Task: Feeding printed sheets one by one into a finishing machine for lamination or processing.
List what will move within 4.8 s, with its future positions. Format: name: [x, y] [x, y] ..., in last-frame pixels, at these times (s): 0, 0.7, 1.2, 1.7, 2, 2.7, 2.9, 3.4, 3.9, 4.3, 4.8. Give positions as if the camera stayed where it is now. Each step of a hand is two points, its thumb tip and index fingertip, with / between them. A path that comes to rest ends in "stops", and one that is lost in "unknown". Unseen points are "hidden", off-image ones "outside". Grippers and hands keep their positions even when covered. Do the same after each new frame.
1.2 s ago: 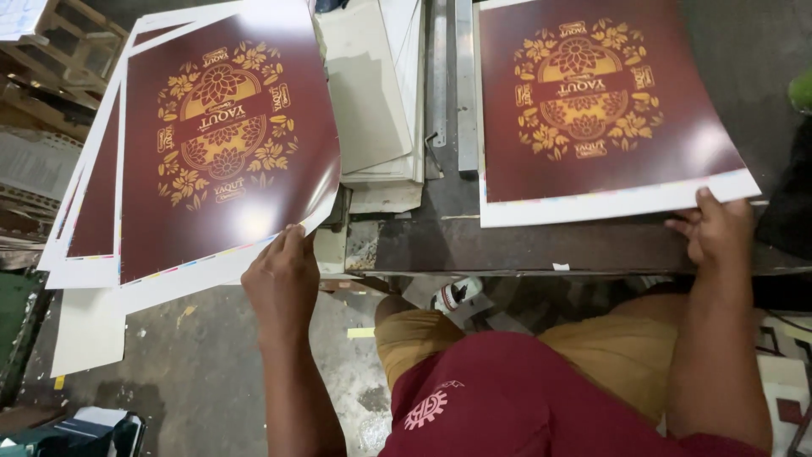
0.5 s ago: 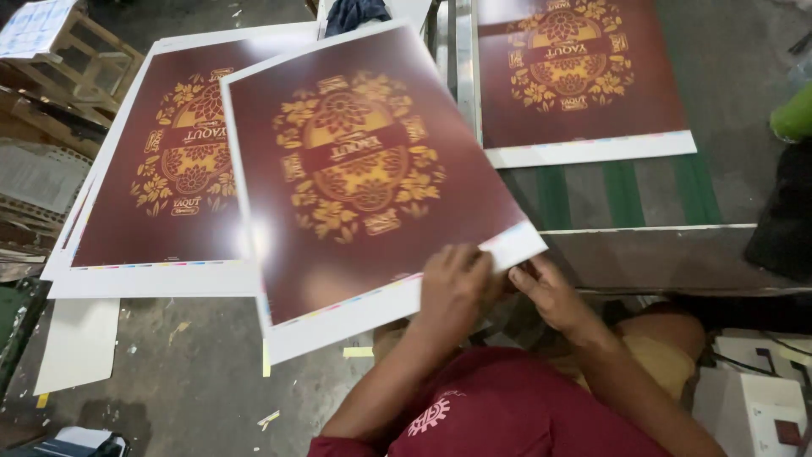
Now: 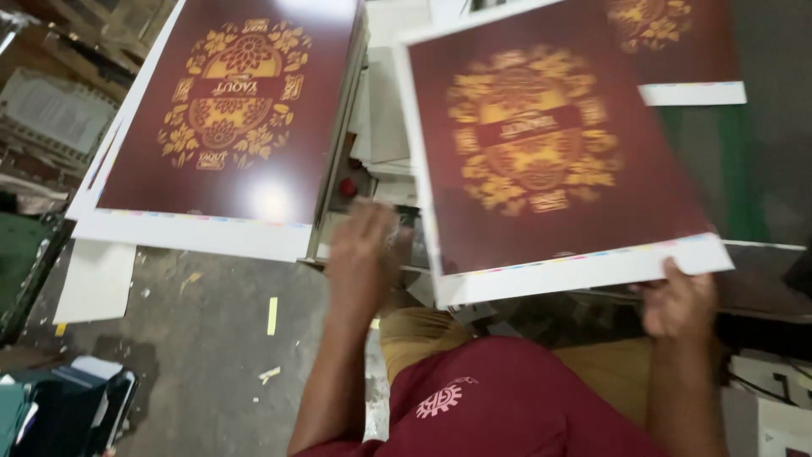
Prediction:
maroon and gold printed sheet: [535, 132] [650, 159] [628, 104] outside outside outside outside outside outside outside hidden
maroon and gold printed sheet: [237, 91] [246, 94] [249, 104] [197, 91] [372, 91] [654, 166] [654, 166] [627, 113] outside stops
maroon and gold printed sheet: hidden hidden hidden [308, 94] [308, 94] [262, 102] [274, 98] [271, 102] [340, 135] [436, 138] [613, 159]
maroon and gold printed sheet: hidden hidden hidden hidden hidden hidden hidden hidden [151, 125] [151, 125] [204, 109]
left hand: [406, 236]/[390, 212] [299, 227]/[290, 239] [286, 212]/[274, 240] [296, 230]/[296, 232] [523, 264]/[519, 242] [333, 255]/[295, 218] [311, 239]/[303, 221] [315, 237]/[310, 226] [448, 259]/[439, 251] [511, 296]/[499, 263] [325, 238]/[269, 222]
right hand: [668, 259]/[677, 239] [771, 319]/[770, 305] [729, 218]/[741, 205] [624, 268]/[619, 253] [496, 294]/[506, 262] [760, 326]/[763, 313] [750, 323]/[754, 308] [707, 237]/[700, 231] [583, 266]/[579, 247] [578, 250]/[575, 241] [732, 298]/[742, 285]

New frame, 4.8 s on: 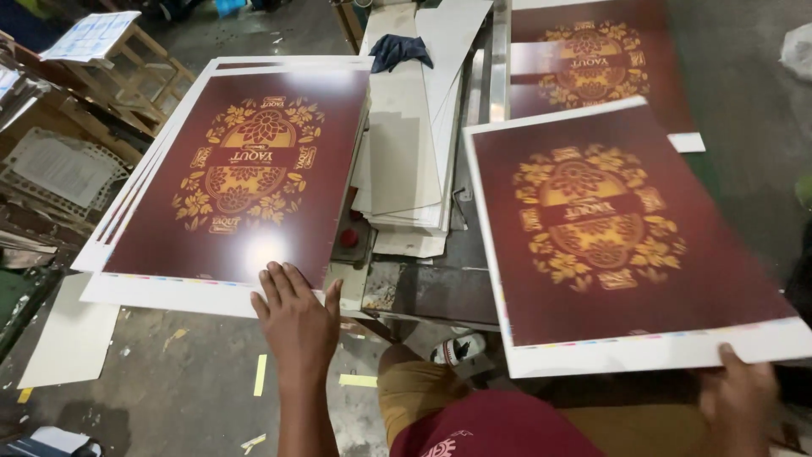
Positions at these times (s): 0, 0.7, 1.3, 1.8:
maroon and gold printed sheet: [595, 213] [617, 202] [608, 138] [608, 138]
maroon and gold printed sheet: [250, 163] [285, 160] [307, 193] [461, 189]
left hand: [333, 280]/[281, 264] [304, 268]/[300, 276] [352, 281]/[356, 283] [534, 331]/[529, 299]
right hand: [719, 346]/[726, 333] [706, 336]/[717, 320] [651, 312]/[654, 298] [546, 328]/[547, 315]

